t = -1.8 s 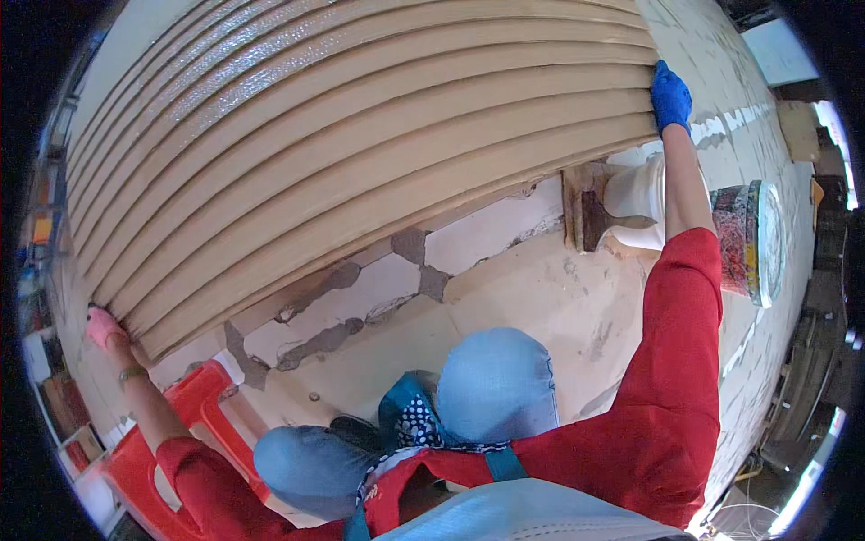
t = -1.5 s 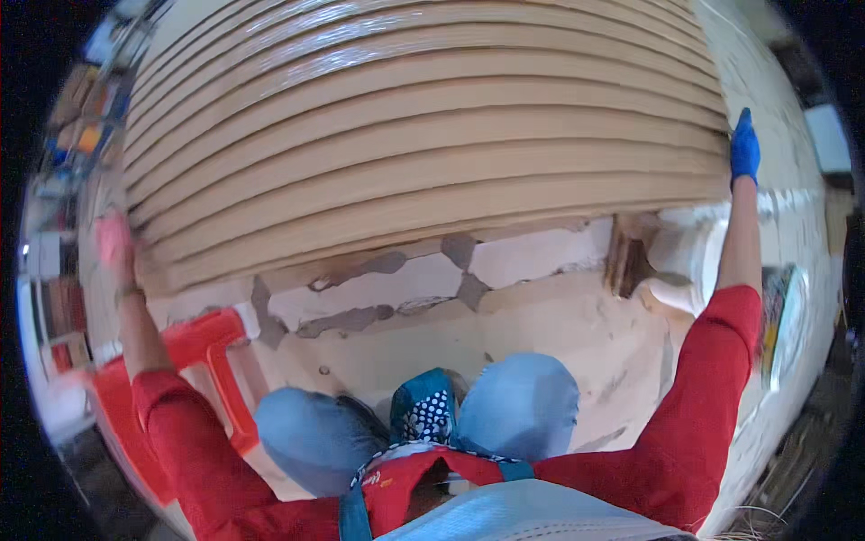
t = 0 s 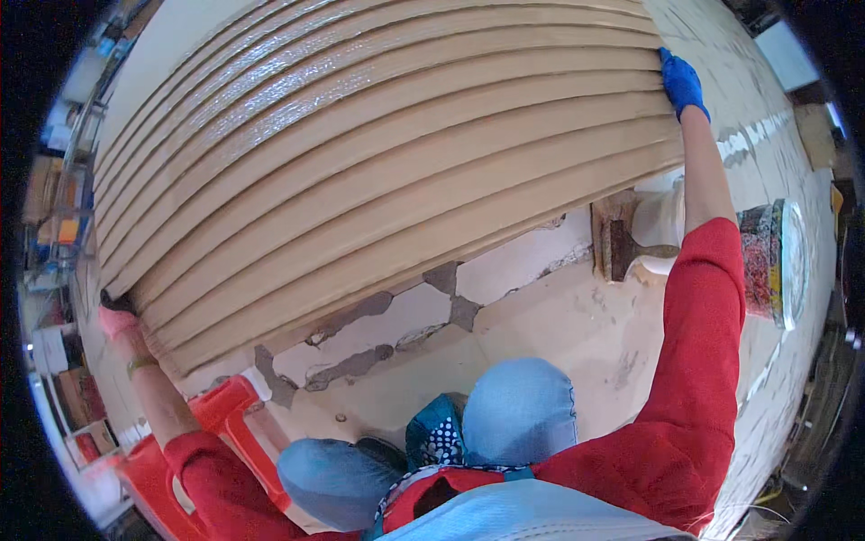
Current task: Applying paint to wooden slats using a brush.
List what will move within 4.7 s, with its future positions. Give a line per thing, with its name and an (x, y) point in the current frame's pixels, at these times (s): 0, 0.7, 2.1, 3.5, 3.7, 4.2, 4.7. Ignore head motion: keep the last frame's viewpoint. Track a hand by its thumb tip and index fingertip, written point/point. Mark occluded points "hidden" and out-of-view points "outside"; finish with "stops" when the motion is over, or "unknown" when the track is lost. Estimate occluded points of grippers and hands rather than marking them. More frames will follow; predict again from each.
left hand: (98, 294)/(102, 281) (92, 277)/(100, 273) (124, 273)/(119, 293) (132, 348)/(117, 343) (134, 319)/(133, 314) (132, 328)/(134, 328) (131, 310)/(139, 322)
right hand: (663, 57)/(666, 58) (645, 49)/(656, 46) (675, 87)/(676, 71) (667, 90)/(664, 81) (692, 99)/(693, 94) (704, 115)/(715, 110) (640, 259)/(644, 250)

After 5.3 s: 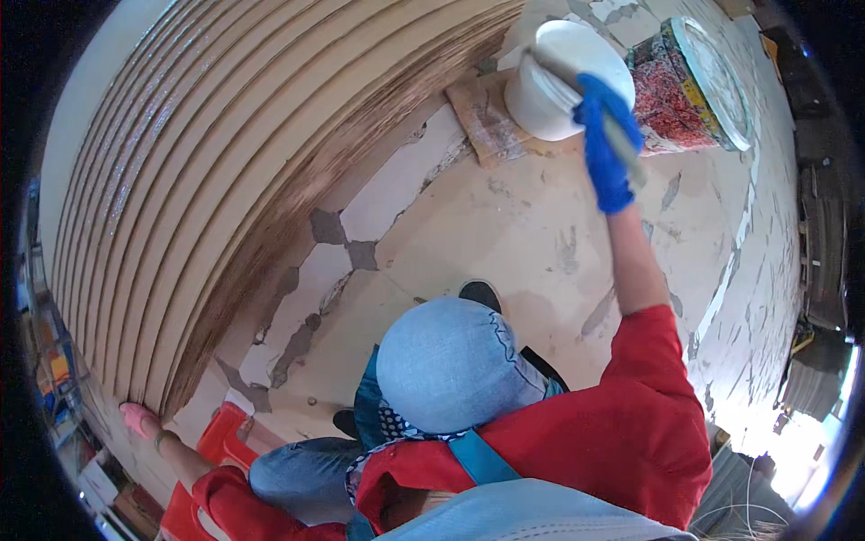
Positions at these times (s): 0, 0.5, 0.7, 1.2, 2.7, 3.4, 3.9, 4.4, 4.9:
wide wooden-handled paint brush: (584, 108) (575, 66) (569, 75) (626, 69) (170, 208) (142, 263) (125, 307) (115, 304) (115, 328)
left hand: (123, 405)/(134, 412) (115, 417)/(126, 424) (118, 416)/(129, 423) (115, 414)/(126, 423) (124, 387)/(129, 392) stops
right hand: (587, 99)/(587, 88) (577, 59)/(578, 61) (572, 65)/(574, 66) (653, 79)/(635, 70) (160, 185)/(172, 179) (118, 246)/(140, 227) (113, 297)/(125, 278) (109, 293)/(117, 284) (109, 315)/(114, 304)

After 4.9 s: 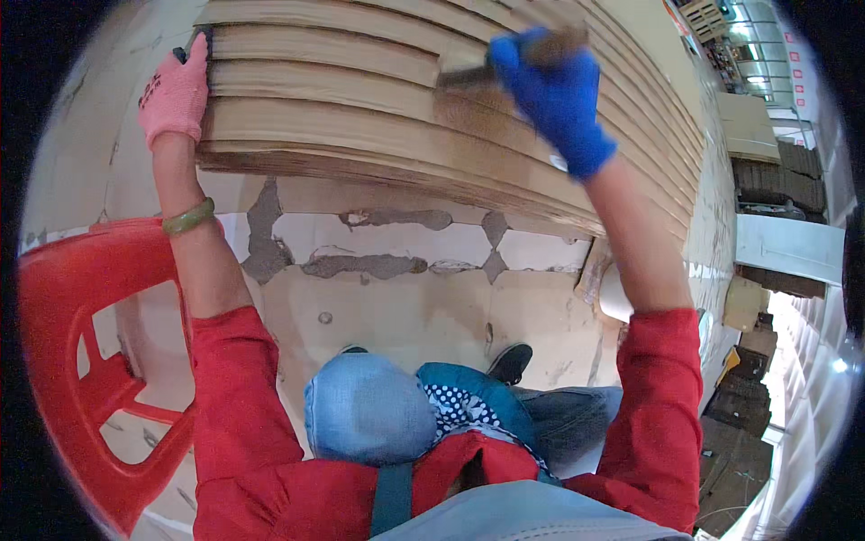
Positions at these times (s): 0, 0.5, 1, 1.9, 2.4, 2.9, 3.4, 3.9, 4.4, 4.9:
wide wooden-handled paint brush: (503, 65) (497, 100) (572, 88) (632, 108) (568, 52) (504, 14) (591, 121) (552, 146) (514, 130) hidden
right hand: (503, 47)/(515, 60) (494, 84)/(503, 96) (584, 66)/(580, 76) (652, 88)/(640, 97) (565, 25)/(572, 34) outside (585, 80)/(587, 90) (537, 118)/(538, 124) (507, 92)/(505, 104) outside/(519, 2)

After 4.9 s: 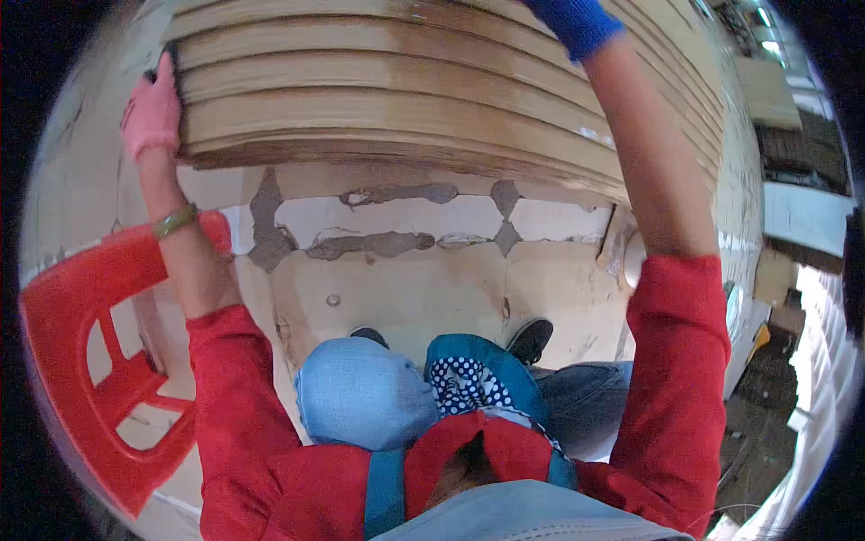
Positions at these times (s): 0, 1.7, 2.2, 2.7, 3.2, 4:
wide wooden-handled paint brush: hidden (696, 278) (681, 267) (689, 282) (713, 186) (647, 113)
left hand: (167, 60)/(150, 84) (145, 108)/(141, 85) (109, 99)/(105, 86) (109, 106)/(101, 100) (121, 83)/(106, 110) (132, 63)/(111, 81)
right hand: outside (707, 273)/(698, 278) (688, 263)/(682, 267) (702, 293)/(695, 296) (728, 191)/(731, 179) (657, 89)/(650, 97)

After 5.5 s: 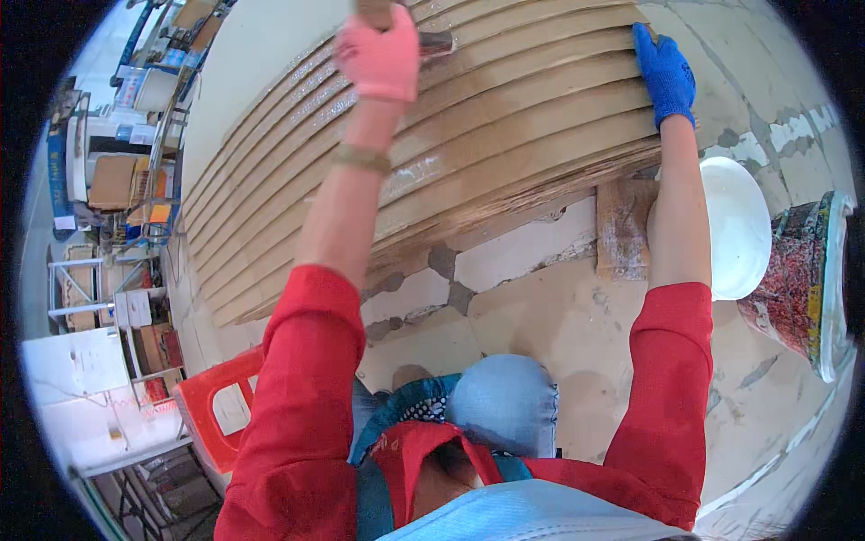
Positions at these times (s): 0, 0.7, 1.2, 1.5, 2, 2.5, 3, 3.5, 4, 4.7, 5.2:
wide wooden-handled paint brush: (403, 38) (365, 137) (407, 40) (423, 157) (365, 191) (455, 153) (477, 181) (470, 119) (373, 188) (346, 152) (422, 58)
left hand: (410, 19)/(400, 35) (361, 130)/(353, 108) (406, 24)/(394, 39) (406, 113)/(397, 124) (348, 150)/(348, 162) (455, 120)/(442, 130) (476, 152)/(464, 171) (463, 99)/(441, 102) (361, 170)/(349, 167) (352, 137)/(353, 155) (398, 25)/(387, 45)
right hand: (640, 33)/(658, 48) (637, 33)/(655, 50) (638, 39)/(657, 49) (644, 46)/(648, 38) (642, 40)/(658, 46) (655, 49)/(658, 45) (639, 38)/(656, 47) (637, 45)/(652, 42) (649, 49)/(650, 36) stops

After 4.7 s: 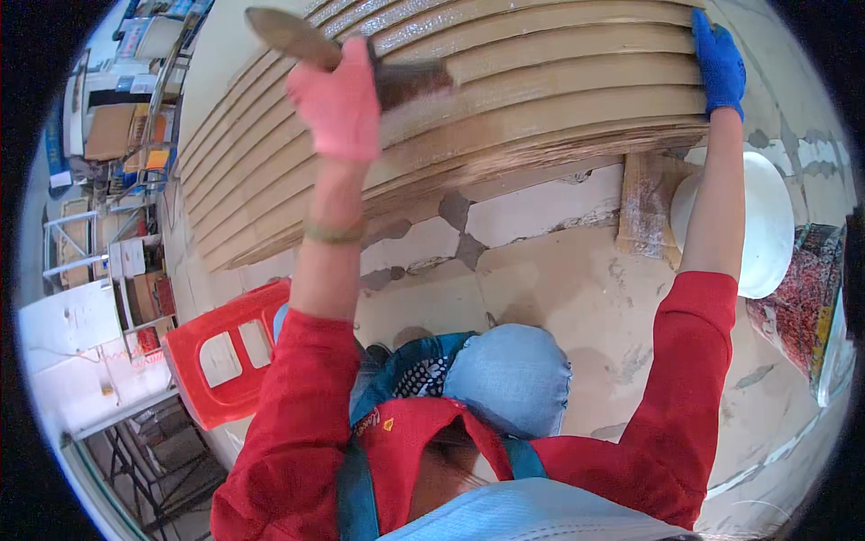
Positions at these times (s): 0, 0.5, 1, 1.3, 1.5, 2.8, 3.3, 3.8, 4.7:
wide wooden-handled paint brush: (365, 73) outside (502, 127) (489, 42) (528, 152) (495, 173) (523, 88) (309, 95) (278, 182)
left hand: (374, 56)/(373, 78) outside (498, 79)/(483, 99) (485, 27)/(467, 43) (533, 121)/(514, 120) (497, 162)/(487, 145) (518, 75)/(508, 61) (306, 87)/(286, 85) (259, 160)/(256, 159)
right hand: (692, 22)/(706, 25) (696, 28)/(702, 25) (697, 30)/(705, 25) (696, 31)/(698, 20) (696, 28)/(699, 19) (692, 22)/(708, 30) (705, 39)/(702, 20) (692, 20)/(703, 25) (717, 45)/(709, 21)

